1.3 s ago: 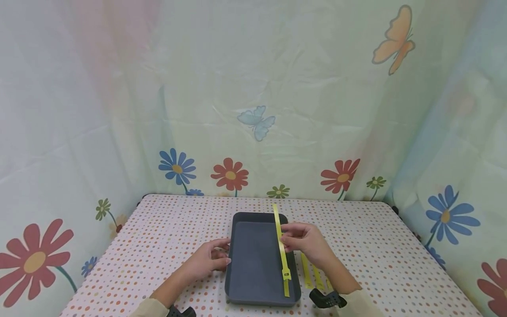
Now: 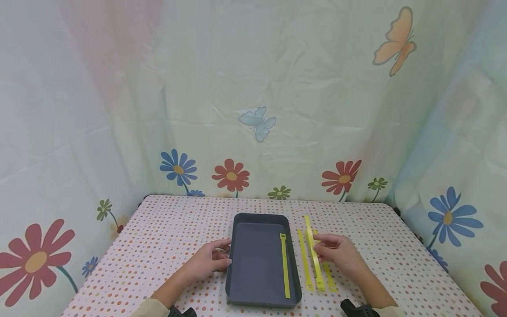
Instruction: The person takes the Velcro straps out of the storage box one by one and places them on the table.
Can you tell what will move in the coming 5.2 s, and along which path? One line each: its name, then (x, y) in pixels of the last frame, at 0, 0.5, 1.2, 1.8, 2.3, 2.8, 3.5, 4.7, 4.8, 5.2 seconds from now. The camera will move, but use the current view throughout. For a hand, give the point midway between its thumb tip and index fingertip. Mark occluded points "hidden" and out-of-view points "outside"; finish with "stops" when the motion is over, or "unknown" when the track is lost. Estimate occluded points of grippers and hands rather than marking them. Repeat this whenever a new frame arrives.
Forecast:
yellow Velcro strap: (313, 251) (323, 252) (330, 254) (333, 257) (333, 258) (334, 258) (335, 259) (338, 269) stops
right hand: (324, 242) (335, 244) (340, 246) (343, 249) (345, 251) (346, 252) (346, 254) (328, 244) (324, 244) (313, 241)

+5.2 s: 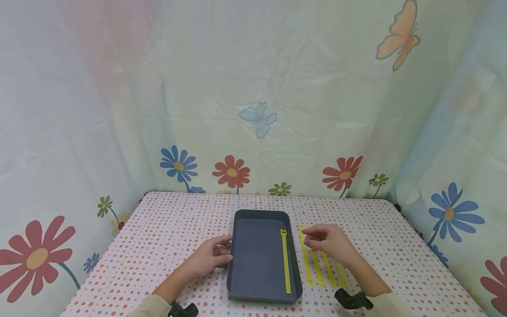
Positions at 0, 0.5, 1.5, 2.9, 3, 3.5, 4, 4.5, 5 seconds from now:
yellow Velcro strap: (286, 261) (286, 261) (286, 261) (284, 259) (283, 258) (280, 257) stops
right hand: (314, 237) (302, 239) (294, 255) (293, 258) (293, 258) (291, 257) stops

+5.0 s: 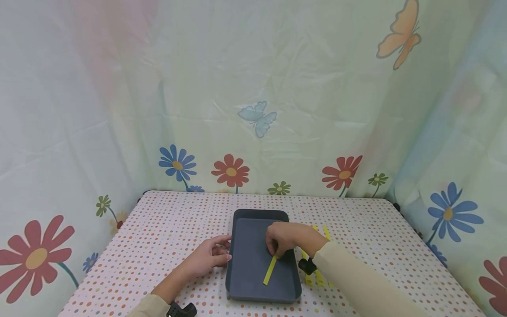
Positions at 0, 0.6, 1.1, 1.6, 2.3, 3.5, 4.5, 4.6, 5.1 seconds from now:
yellow Velcro strap: (276, 256) (276, 256) (276, 256) (274, 256) (262, 249) (264, 248) (273, 246) (275, 246) (290, 245)
right hand: (287, 257) (288, 256) (289, 256) (285, 256) (276, 251) (271, 242) (282, 233) (284, 233) (300, 232)

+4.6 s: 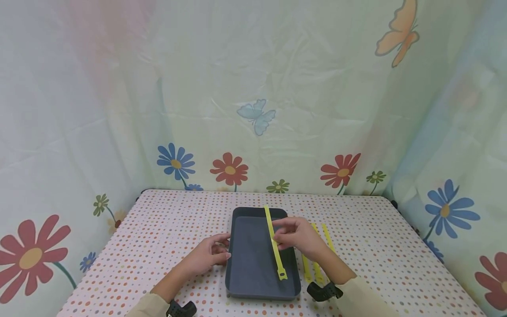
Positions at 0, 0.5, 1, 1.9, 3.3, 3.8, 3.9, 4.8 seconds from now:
yellow Velcro strap: (274, 244) (289, 243) (304, 249) (328, 248) (344, 252) stops
right hand: (284, 231) (299, 230) (314, 236) (338, 239) (354, 242) stops

